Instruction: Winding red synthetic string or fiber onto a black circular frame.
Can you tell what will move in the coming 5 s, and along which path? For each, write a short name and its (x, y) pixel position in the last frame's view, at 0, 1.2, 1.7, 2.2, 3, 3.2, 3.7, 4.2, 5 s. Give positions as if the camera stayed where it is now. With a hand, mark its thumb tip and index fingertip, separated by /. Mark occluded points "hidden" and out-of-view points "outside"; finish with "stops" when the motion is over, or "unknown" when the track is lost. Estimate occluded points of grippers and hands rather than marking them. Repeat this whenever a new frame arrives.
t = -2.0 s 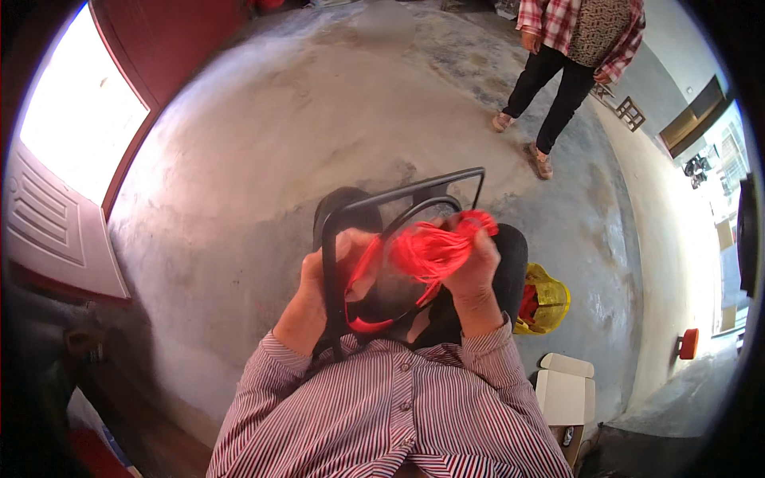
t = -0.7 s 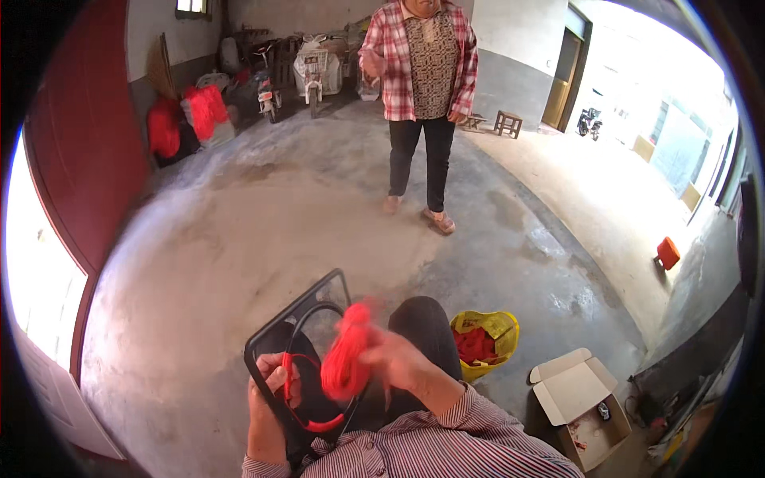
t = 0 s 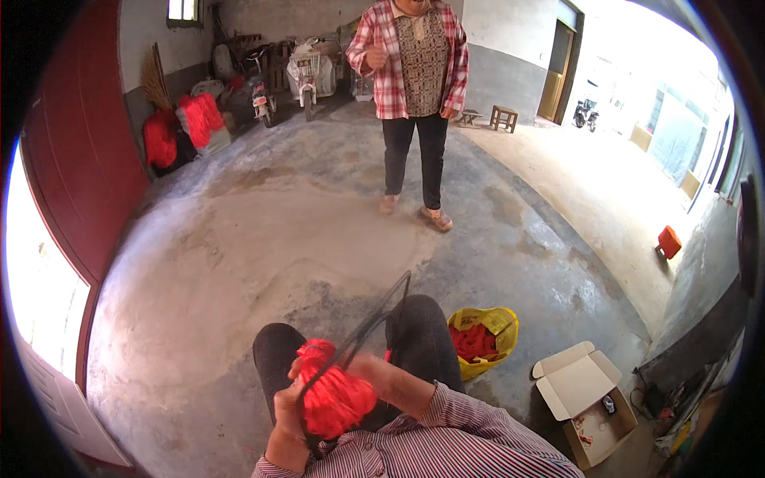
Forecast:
black plastic frame with circular ring: (349, 356) (300, 367) (336, 358) (339, 361) (292, 363) (302, 364) (332, 348) (342, 354) (317, 353)
bundle of red string: (331, 392) (426, 292) (337, 372) (337, 334) (466, 328) (382, 342) (328, 382) (360, 353) (388, 339)
left hand: (295, 376)/(318, 358) (264, 365)/(273, 359) (324, 368)/(331, 361) (273, 357)/(323, 358) (262, 361)/(264, 351) (272, 366)/(280, 369) (304, 374)/(310, 359) (265, 368)/(321, 366) (278, 363)/(285, 353)
right hand: (329, 372)/(306, 359) (449, 271)/(428, 265) (340, 357)/(341, 347) (373, 319)/(354, 315) (480, 294)/(455, 303) (395, 337)/(380, 317) (346, 339)/(337, 341) (369, 342)/(352, 337) (399, 327)/(384, 325)

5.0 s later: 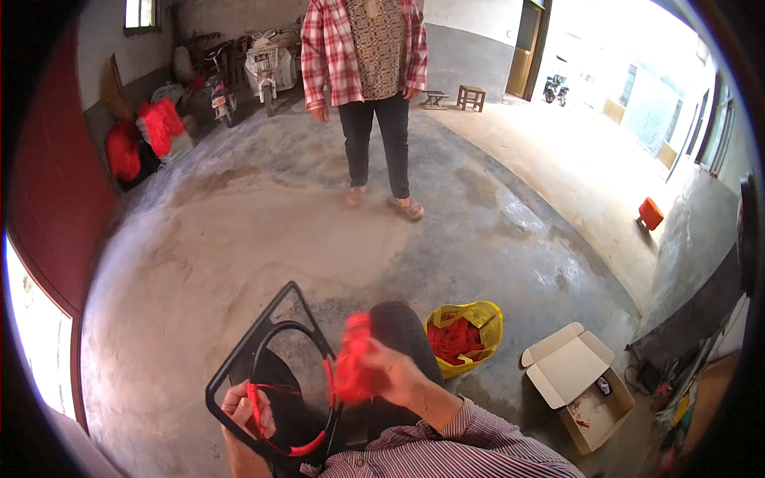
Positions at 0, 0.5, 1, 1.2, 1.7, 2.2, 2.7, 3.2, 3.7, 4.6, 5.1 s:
black plastic frame with circular ring: (282, 382) (301, 379) (296, 380) (276, 383) (268, 392) (287, 385) (323, 390) (288, 389) (280, 379) (324, 392) (288, 388)
bundle of red string: (356, 361) (283, 403) (344, 366) (414, 356) (407, 352) (310, 417) (317, 410) (393, 361) (363, 355) (298, 366) (379, 381)
left hand: (242, 399)/(250, 386) (251, 402)/(262, 387) (257, 394)/(279, 391) (250, 387)/(253, 367) (241, 393)/(241, 374) (232, 391)/(271, 374) (275, 412)/(294, 391) (256, 399)/(273, 383) (257, 384)/(267, 375) (247, 399)/(300, 387) (257, 400)/(257, 378)
right hand: (366, 347)/(351, 344) (309, 359)/(301, 365) (359, 344)/(334, 340) (445, 303)/(402, 332) (410, 312)/(380, 329) (322, 419)/(296, 384) (308, 373)/(276, 366) (425, 315)/(380, 337) (373, 322)/(348, 327) (330, 347)/(315, 345) (394, 351)/(358, 372)

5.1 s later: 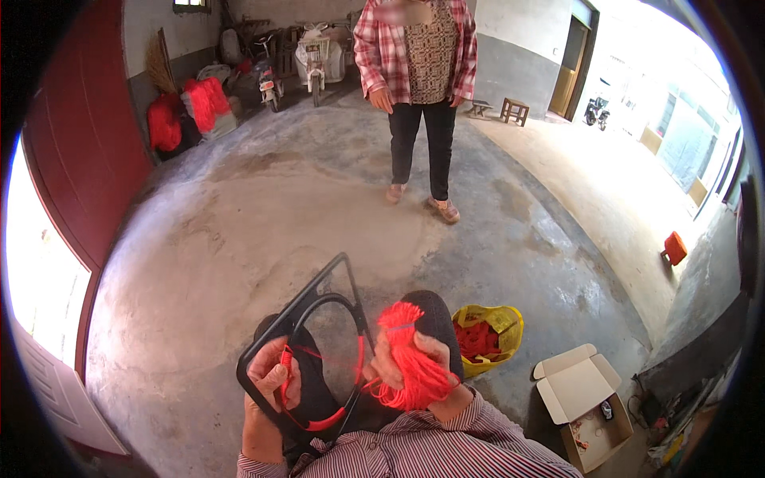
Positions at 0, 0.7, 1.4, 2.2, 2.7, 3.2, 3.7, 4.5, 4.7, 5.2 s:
black plastic frame with circular ring: (313, 358) (328, 355) (350, 361) (308, 359) (335, 357) (355, 364) (297, 354) (298, 360) (321, 357) (368, 367)
bundle of red string: (408, 358) (327, 381) (326, 328) (412, 311) (326, 363) (331, 360) (488, 341) (408, 346) (337, 389) (343, 375)
left hand: (280, 366)/(283, 345) (271, 356)/(296, 344) (279, 371)/(320, 365) (284, 353)/(294, 355) (316, 358)/(324, 348) (277, 355)/(322, 349) (261, 353)/(270, 337) (267, 359)/(277, 349) (261, 362)/(304, 349) (312, 370)/(322, 352)
right hand: (427, 330)/(389, 347) (331, 371)/(326, 343) (368, 318)/(348, 311) (425, 295)/(412, 283) (326, 354)/(329, 340) (354, 327)/(330, 318) (510, 295)/(481, 312) (422, 336)/(403, 314) (346, 391)/(322, 353) (342, 347)/(319, 351)

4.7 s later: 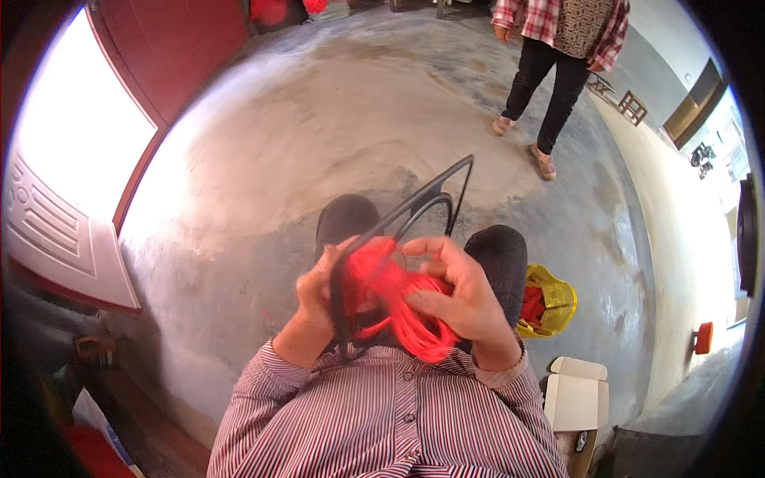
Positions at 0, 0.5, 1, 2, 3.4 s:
black plastic frame with circular ring: (397, 257) (440, 287) (379, 257) (431, 270) (376, 253)
bundle of red string: (400, 299) (411, 285) (570, 323) (397, 279) (559, 300)
left hand: (329, 240)/(380, 241) (382, 268)/(396, 252) (351, 248)/(361, 233) (377, 265)/(408, 254) (349, 242)/(360, 222)
right hand: (410, 305)/(400, 252) (426, 254)/(397, 249) (606, 300)/(578, 297) (428, 255)/(408, 248) (591, 272)/(562, 274)

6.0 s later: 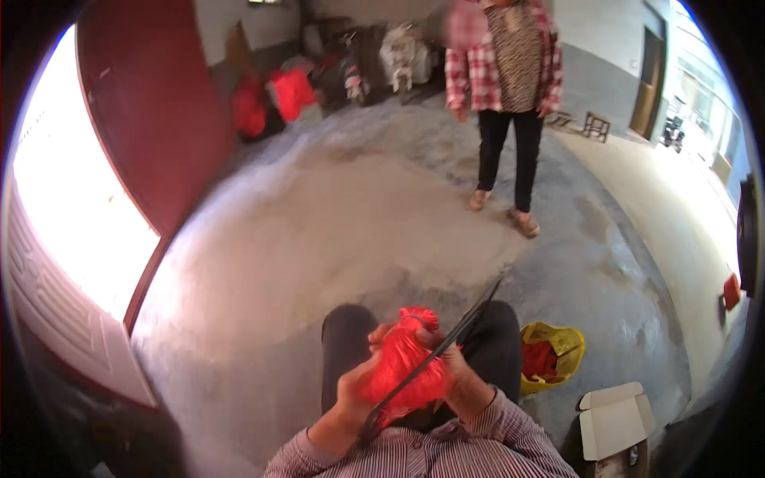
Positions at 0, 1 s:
black plastic frame with circular ring: (430, 358) (380, 356)
bundle of red string: (406, 361) (475, 379)
left hand: (386, 378)/(401, 356) (345, 353)/(348, 333)
right hand: (423, 333)/(388, 336) (490, 348)/(452, 360)

